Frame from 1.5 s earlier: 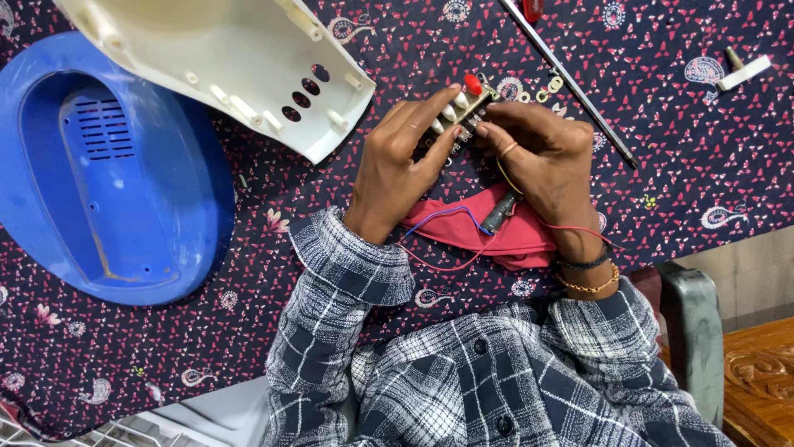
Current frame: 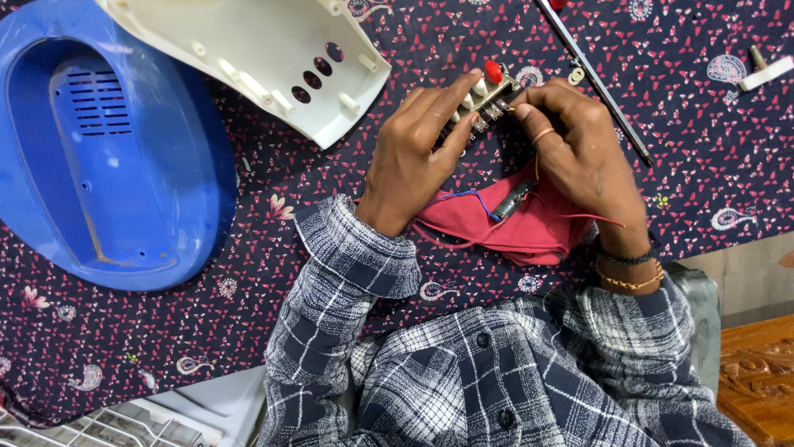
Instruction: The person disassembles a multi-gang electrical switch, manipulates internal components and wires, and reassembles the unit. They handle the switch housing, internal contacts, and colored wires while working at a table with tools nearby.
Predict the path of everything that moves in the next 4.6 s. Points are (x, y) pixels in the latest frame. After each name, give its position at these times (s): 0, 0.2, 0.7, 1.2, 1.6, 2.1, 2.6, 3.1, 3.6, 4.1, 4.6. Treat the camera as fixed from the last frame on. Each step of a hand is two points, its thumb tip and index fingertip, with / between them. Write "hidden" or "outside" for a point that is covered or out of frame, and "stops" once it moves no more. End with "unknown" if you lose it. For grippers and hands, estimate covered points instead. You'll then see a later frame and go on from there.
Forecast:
push-button switch assembly with red and white buttons: (479, 106) (478, 105) (477, 107) (476, 107) (489, 108) (472, 100) (485, 107) (479, 104) (494, 107) (493, 105) (460, 109)
left hand: (470, 121)/(474, 68) (471, 120)/(473, 68) (471, 120)/(473, 68) (470, 118)/(471, 67) (477, 122)/(483, 77) (469, 117)/(465, 71) (472, 121)/(477, 79) (471, 121)/(472, 77) (479, 124)/(480, 77) (477, 124)/(481, 77) (457, 123)/(458, 80)
right hand: (520, 115)/(516, 108) (515, 130)/(515, 110) (515, 119)/(520, 112) (508, 116)/(516, 112) (536, 107)/(523, 123) (511, 130)/(524, 102) (520, 113)/(519, 106) (504, 122)/(515, 108) (528, 113)/(530, 128) (525, 107)/(518, 119) (597, 215)/(603, 176)

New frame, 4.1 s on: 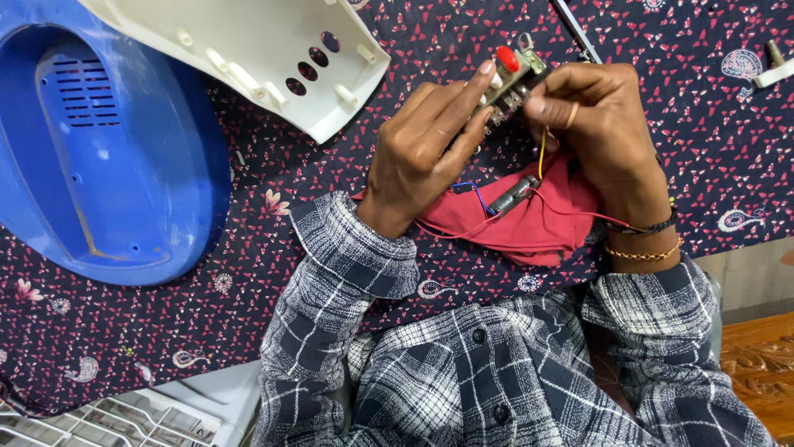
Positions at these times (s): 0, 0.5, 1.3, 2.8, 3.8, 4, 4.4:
push-button switch assembly with red and white buttons: (501, 91) (466, 94) (482, 91) stops
left hand: (484, 111)/(489, 61) (462, 110)/(464, 63) (476, 122)/(481, 79) (496, 159)/(497, 134) (465, 179)/(464, 162) (442, 149)/(422, 168) (468, 186)/(476, 156)
right hand: (535, 93)/(528, 106) (609, 210)/(617, 169) (528, 127)/(538, 116) (500, 151)/(511, 139) (492, 176)/(503, 166) (492, 167)/(504, 163) (490, 175)/(501, 164)

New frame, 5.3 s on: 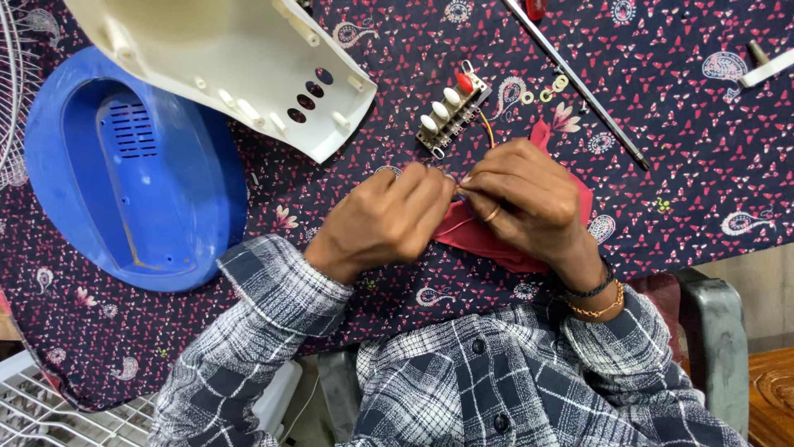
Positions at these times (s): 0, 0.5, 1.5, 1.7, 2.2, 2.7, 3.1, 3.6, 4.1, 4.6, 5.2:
push-button switch assembly with red and white buttons: (452, 113) (452, 113) (452, 113) (452, 113) (454, 114) (442, 120) (439, 123) (441, 122) (444, 122) (448, 117) (452, 117)
left hand: (440, 195)/(438, 181) (438, 203)/(427, 173) (438, 201)/(440, 178) (444, 194)/(440, 192) (466, 135)/(445, 89) (435, 103)/(440, 92) (428, 99)/(438, 93) (430, 98)/(440, 95) (432, 98)/(442, 92) (442, 105)/(436, 82) (454, 124)/(447, 76)
right hand: (466, 187)/(471, 178) (466, 181)/(474, 177) (466, 192)/(474, 184) (463, 193)/(474, 185) (492, 156)/(497, 147) (486, 142)/(497, 137) (464, 142)/(478, 138) (461, 141)/(475, 136) (460, 137)/(474, 133) (463, 138)/(474, 127) (470, 138)/(474, 112)

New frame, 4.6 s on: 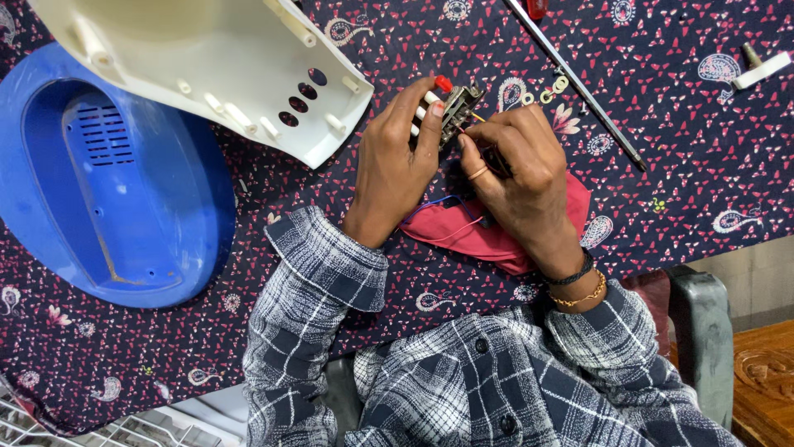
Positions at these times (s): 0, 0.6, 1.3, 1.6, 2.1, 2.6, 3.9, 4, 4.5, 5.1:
push-button switch assembly with red and white buttons: (445, 119) (450, 120) (450, 112) (446, 115) (448, 120) (450, 123) (431, 130) (430, 129) (434, 122) (430, 115)
black capacitor with colored wires: (488, 217) (488, 216) (491, 213) (487, 220) (489, 208) (488, 208) (480, 210) (484, 206) (481, 202) (483, 196)
left hand: (439, 106)/(433, 82) (452, 126)/(446, 77) (454, 137)/(457, 115) (455, 140)/(456, 124) (455, 160)/(470, 137) (454, 150)/(466, 130) (450, 140)/(444, 121) (446, 138)/(442, 121) (433, 143)/(436, 118) (438, 144)/(433, 124)
right hand: (462, 141)/(473, 130) (469, 141)/(472, 114) (472, 131)/(483, 104) (468, 137)/(476, 131) (475, 137)/(470, 135) (473, 140)/(475, 132) (472, 152)/(468, 133) (487, 149)/(470, 133) (468, 154)/(468, 120) (481, 141)/(460, 118)

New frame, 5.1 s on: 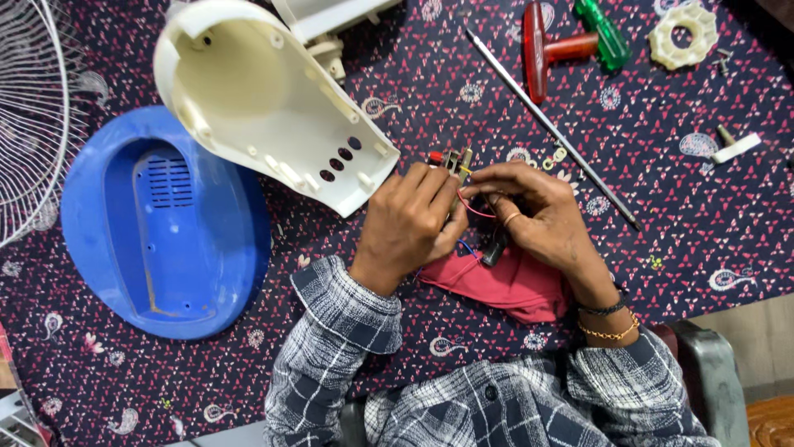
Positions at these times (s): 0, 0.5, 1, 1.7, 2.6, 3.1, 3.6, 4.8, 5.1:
push-button switch assembly with red and white buttons: (452, 176) (455, 177) (454, 180) (458, 183) (466, 184) (472, 184) (472, 187) (472, 179) (474, 178)
black capacitor with colored wires: (495, 246) (478, 248) (459, 235) (459, 234) (464, 240) (467, 240) stops
left hand: (458, 200)/(453, 183) (450, 188)/(454, 177) (447, 182)/(453, 177) (446, 183)/(451, 177) (435, 205)/(465, 170) (442, 218)/(476, 178) (442, 219)/(477, 179) (460, 219)/(485, 195) (459, 216)/(483, 197)
right hand: (494, 199)/(476, 179) (456, 196)/(467, 181) (461, 195)/(464, 180) (469, 185)/(469, 174) (473, 202)/(482, 176) (494, 190)/(496, 172) (504, 187)/(497, 180) (503, 187)/(501, 173) (504, 189)/(505, 171)

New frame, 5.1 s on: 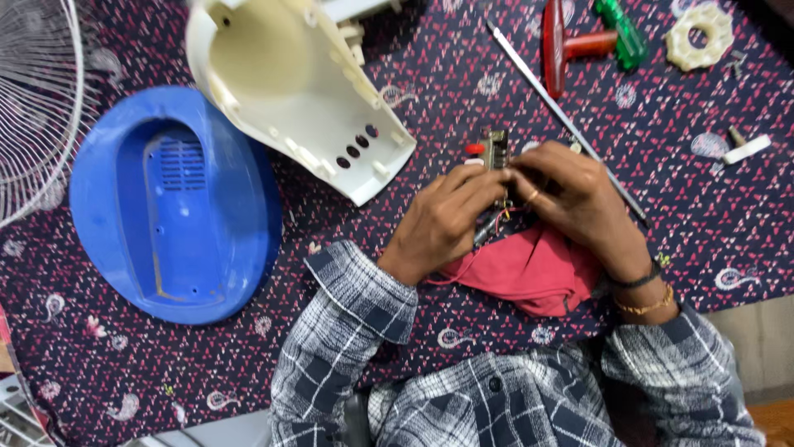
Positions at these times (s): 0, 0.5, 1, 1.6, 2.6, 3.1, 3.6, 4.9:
push-button switch assembly with red and white buttons: (494, 164) (499, 176) (499, 176) (473, 178) (460, 169) (460, 169) (460, 169) (461, 176)
black capacitor with colored wires: (486, 230) (483, 229) (501, 238) (522, 247) (516, 243) stops
left hand: (474, 205)/(500, 185) (467, 183)/(470, 158) (458, 189)/(460, 168) (460, 179)/(456, 150) (487, 222)/(484, 218) (479, 222)/(480, 205) (482, 229)/(480, 224) (459, 183)/(452, 165)
right hand: (521, 178)/(522, 160) (608, 187)/(621, 163) (469, 282)/(461, 264) (550, 203)/(540, 193) (519, 243)/(509, 228) (522, 231)/(516, 219) (512, 236)/(508, 225) (508, 198)/(510, 195)

